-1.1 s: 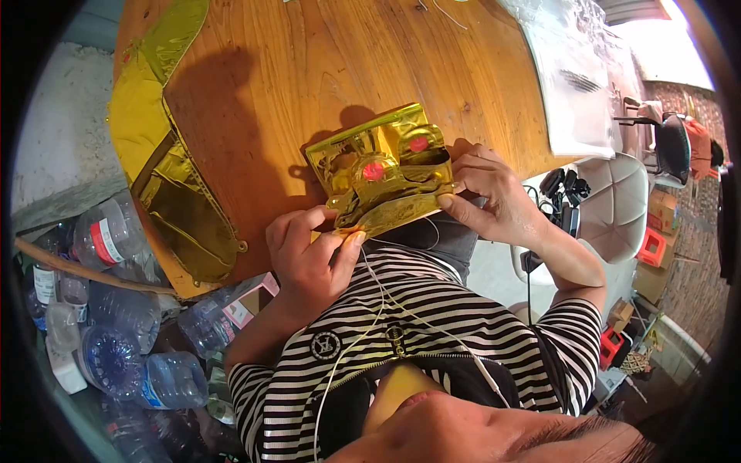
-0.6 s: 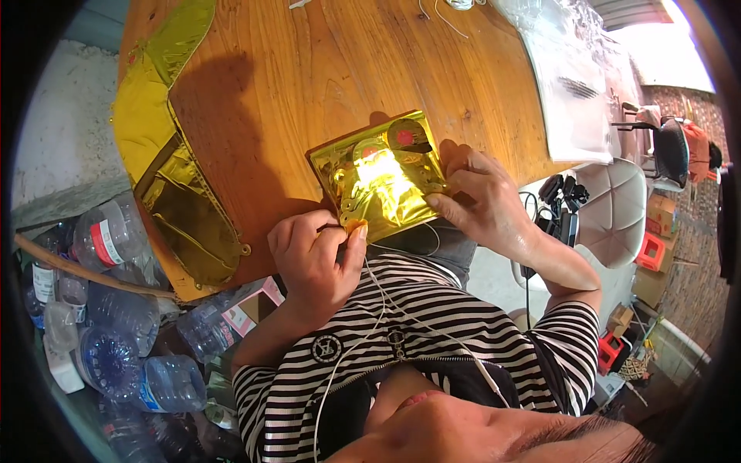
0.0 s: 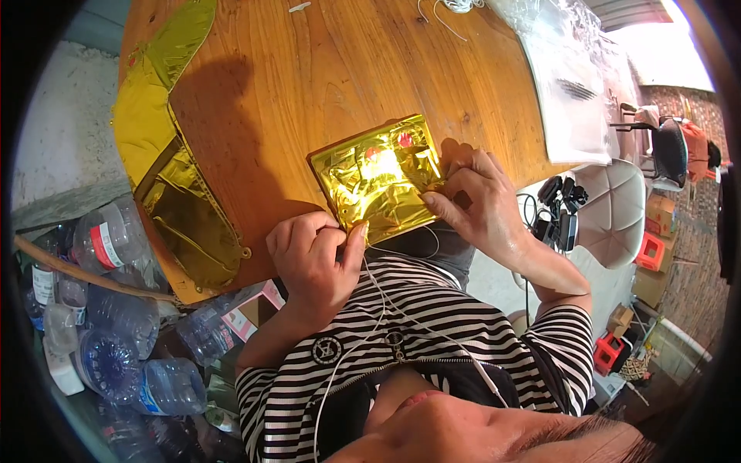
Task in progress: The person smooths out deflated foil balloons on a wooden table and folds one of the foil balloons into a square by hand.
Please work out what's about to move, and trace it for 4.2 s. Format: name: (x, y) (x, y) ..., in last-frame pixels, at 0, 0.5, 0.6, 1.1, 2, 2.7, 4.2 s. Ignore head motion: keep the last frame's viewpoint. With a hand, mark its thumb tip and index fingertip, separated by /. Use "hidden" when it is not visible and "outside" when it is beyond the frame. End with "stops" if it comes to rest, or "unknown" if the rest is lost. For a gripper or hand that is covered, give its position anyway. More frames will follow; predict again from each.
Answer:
left hand: (359, 230)/(342, 245) (361, 229)/(338, 226) (391, 252)/(377, 224) (398, 250)/(406, 205) (399, 248)/(402, 205) (389, 238)/(402, 200) (377, 227)/(386, 203)
right hand: (431, 202)/(452, 194) (431, 201)/(452, 192) (431, 200)/(451, 191) (432, 198)/(452, 191) (426, 231)/(424, 184) (433, 219)/(413, 190) (445, 216)/(446, 181)

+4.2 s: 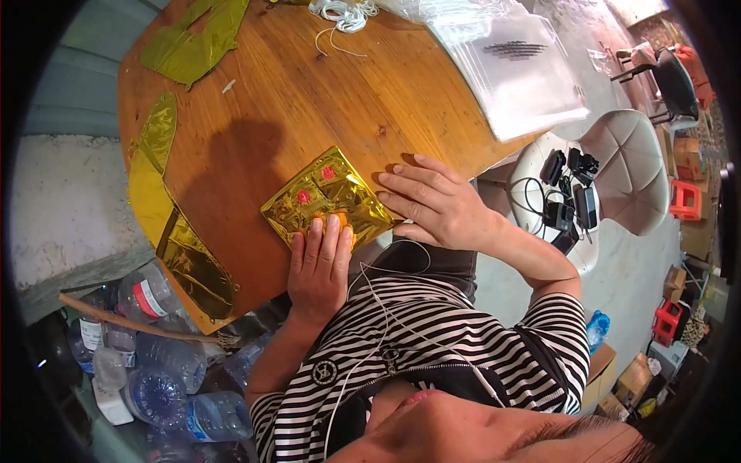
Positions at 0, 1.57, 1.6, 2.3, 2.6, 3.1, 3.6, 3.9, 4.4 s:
folded gold foil balloon with red dots: (328, 205) (340, 204) (341, 203) (338, 206) (329, 206) (323, 205) (337, 210) (339, 221) (339, 222)
left hand: (346, 251)/(344, 228) (344, 276)/(337, 265) (345, 275)/(337, 265) (369, 255)/(344, 214) (360, 254)/(337, 214) (359, 248)/(333, 209) (355, 253)/(338, 217) (343, 258)/(345, 227) (344, 259)/(345, 228)
right hand: (397, 228)/(384, 196) (404, 227)/(385, 217) (404, 227)/(386, 217) (402, 227)/(385, 219) (399, 226)/(380, 217) (389, 225)/(367, 210) (339, 179)/(323, 153) (399, 258)/(352, 227) (400, 236)/(372, 234)

